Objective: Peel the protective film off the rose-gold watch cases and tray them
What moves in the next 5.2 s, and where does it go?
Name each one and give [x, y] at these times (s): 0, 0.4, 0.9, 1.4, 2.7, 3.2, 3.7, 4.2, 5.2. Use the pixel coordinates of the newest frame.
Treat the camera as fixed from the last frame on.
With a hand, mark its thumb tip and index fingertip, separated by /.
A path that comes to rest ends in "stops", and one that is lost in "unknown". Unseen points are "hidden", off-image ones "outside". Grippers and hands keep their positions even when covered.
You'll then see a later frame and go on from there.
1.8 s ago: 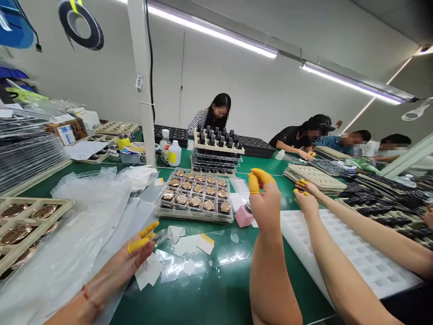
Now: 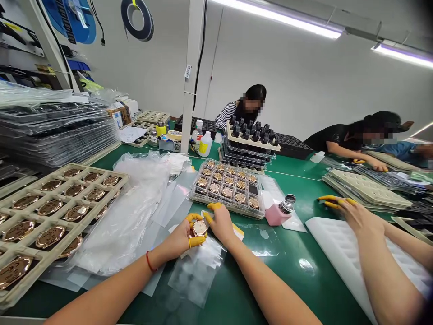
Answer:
rose-gold watch case: [199, 228] [198, 230] [198, 222] [196, 219] [196, 225] [205, 233] [205, 234] [202, 229] [201, 230]
white card with yellow edge: [237, 232] [237, 232] [237, 232] [237, 232] [237, 232] [237, 232] [237, 232] [234, 231] [207, 232]
clear sheet of round stickers: [196, 274] [196, 274] [196, 274] [195, 250] [191, 261] [190, 277] stops
white protective film: [199, 227] [205, 224] [211, 219] stops
left hand: [207, 239]/[204, 221] [208, 242]/[208, 223] [205, 233]/[202, 216] [202, 228]/[198, 211] [202, 234]/[200, 217] [209, 246]/[211, 226] [209, 249]/[211, 226] [208, 240]/[207, 223] [211, 241]/[212, 228]
right hand: [210, 212]/[208, 211] [204, 234]/[200, 233] [216, 221]/[214, 214] [213, 233]/[209, 224] [220, 237]/[218, 241] [211, 233]/[212, 236] [211, 236]/[211, 237] [236, 235]/[239, 232] [211, 237]/[202, 238]

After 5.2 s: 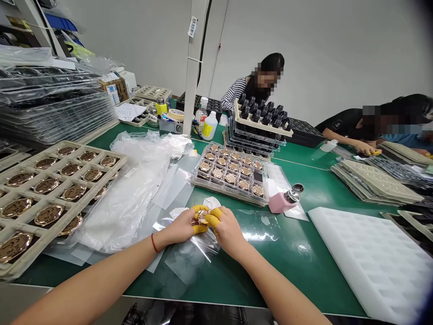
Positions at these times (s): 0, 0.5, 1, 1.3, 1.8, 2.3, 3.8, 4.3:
rose-gold watch case: [202, 217] [205, 217] [267, 172] [250, 171] hidden hidden [260, 177] [260, 177]
rose-gold watch case: [246, 171] [246, 171] [246, 171] [246, 172] [245, 173] [245, 175] [200, 216] [200, 210]
white card with yellow edge: [208, 218] [228, 210] [232, 212] stops
clear sheet of round stickers: [189, 255] [189, 255] [189, 255] [189, 255] [189, 255] [189, 255] [189, 255] [198, 250]
left hand: [213, 227]/[214, 214] [209, 227]/[210, 209] [211, 226]/[212, 215] [211, 227]/[211, 224] [210, 227]/[211, 225] [208, 226]/[211, 218] [208, 227]/[209, 212] [208, 220]/[205, 202]
right hand: [212, 223]/[203, 223] [229, 211]/[227, 206] [265, 169]/[262, 167] [250, 169]/[251, 170] [243, 171]/[248, 171] [243, 170]/[249, 171] [204, 219]/[200, 220] [218, 204]/[216, 201]

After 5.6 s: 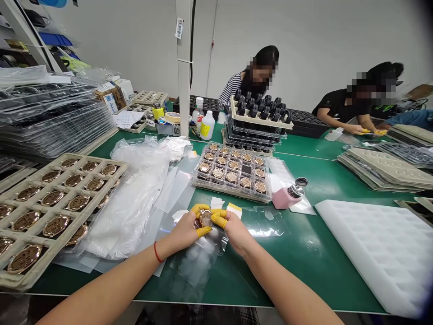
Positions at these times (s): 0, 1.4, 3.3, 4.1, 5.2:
rose-gold watch case: [204, 218] [204, 217] [247, 171] hidden [246, 169]
rose-gold watch case: [233, 164] [233, 164] hidden [232, 165] [202, 219]
right hand: [210, 217]/[208, 219] [232, 211]/[229, 213] [252, 161]/[256, 155] [234, 163]/[236, 164] [208, 220]/[205, 222]

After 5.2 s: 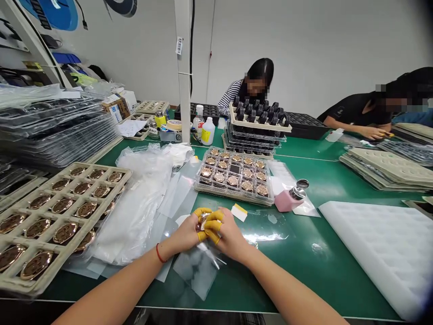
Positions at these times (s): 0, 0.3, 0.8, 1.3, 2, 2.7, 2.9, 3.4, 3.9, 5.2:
rose-gold watch case: [205, 222] [206, 223] [196, 210] [200, 211] [201, 214] [207, 223] stops
white card with yellow edge: [239, 212] [239, 212] [239, 212] [239, 212] [239, 212] [239, 212] [239, 212] [237, 214] [218, 219] [236, 210]
clear sheet of round stickers: [198, 269] [198, 269] [203, 241] [203, 250] [203, 252] [198, 264] stops
white protective film: [205, 222] [209, 215] [215, 205] stops
left hand: [214, 232]/[215, 215] [216, 235]/[216, 217] [205, 216]/[200, 198] [209, 220]/[205, 203] [210, 223]/[207, 206] [215, 235]/[216, 214] stops
right hand: [211, 224]/[208, 225] [208, 226]/[204, 228] [221, 214]/[219, 204] [219, 221]/[217, 224] [220, 223]/[219, 227] [213, 221]/[214, 225] [213, 220]/[214, 224] [227, 213]/[225, 210] [221, 219]/[217, 219] [233, 210]/[233, 203]

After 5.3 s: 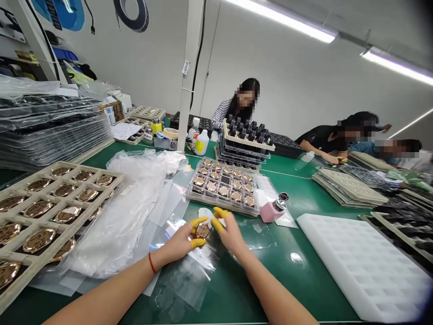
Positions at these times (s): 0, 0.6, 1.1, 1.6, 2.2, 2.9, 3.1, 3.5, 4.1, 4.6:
rose-gold watch case: [202, 230] [228, 174] [227, 176] stops
rose-gold watch case: [214, 175] [214, 175] [217, 178] [198, 227] [198, 228] [192, 216] [198, 224] [196, 222] [203, 231] [203, 231]
clear sheet of round stickers: [189, 280] [189, 280] [189, 280] [189, 280] [189, 280] [196, 248] [198, 260] [203, 253] [198, 271] [198, 271]
left hand: [207, 241]/[208, 220] [204, 239]/[207, 223] [202, 232]/[204, 226] [204, 240]/[205, 218] [206, 241]/[208, 222] [200, 223]/[195, 207] [205, 233]/[203, 216] [205, 232]/[202, 214] [210, 243]/[210, 222] [210, 243]/[210, 221]
right hand: [214, 222]/[213, 211] [225, 172]/[223, 172] [211, 183]/[211, 180] [209, 216]/[208, 213] [202, 232]/[199, 235] [210, 228]/[208, 220] [209, 230]/[208, 232] [215, 220]/[217, 224] [207, 228]/[208, 231] [207, 229]/[208, 232]

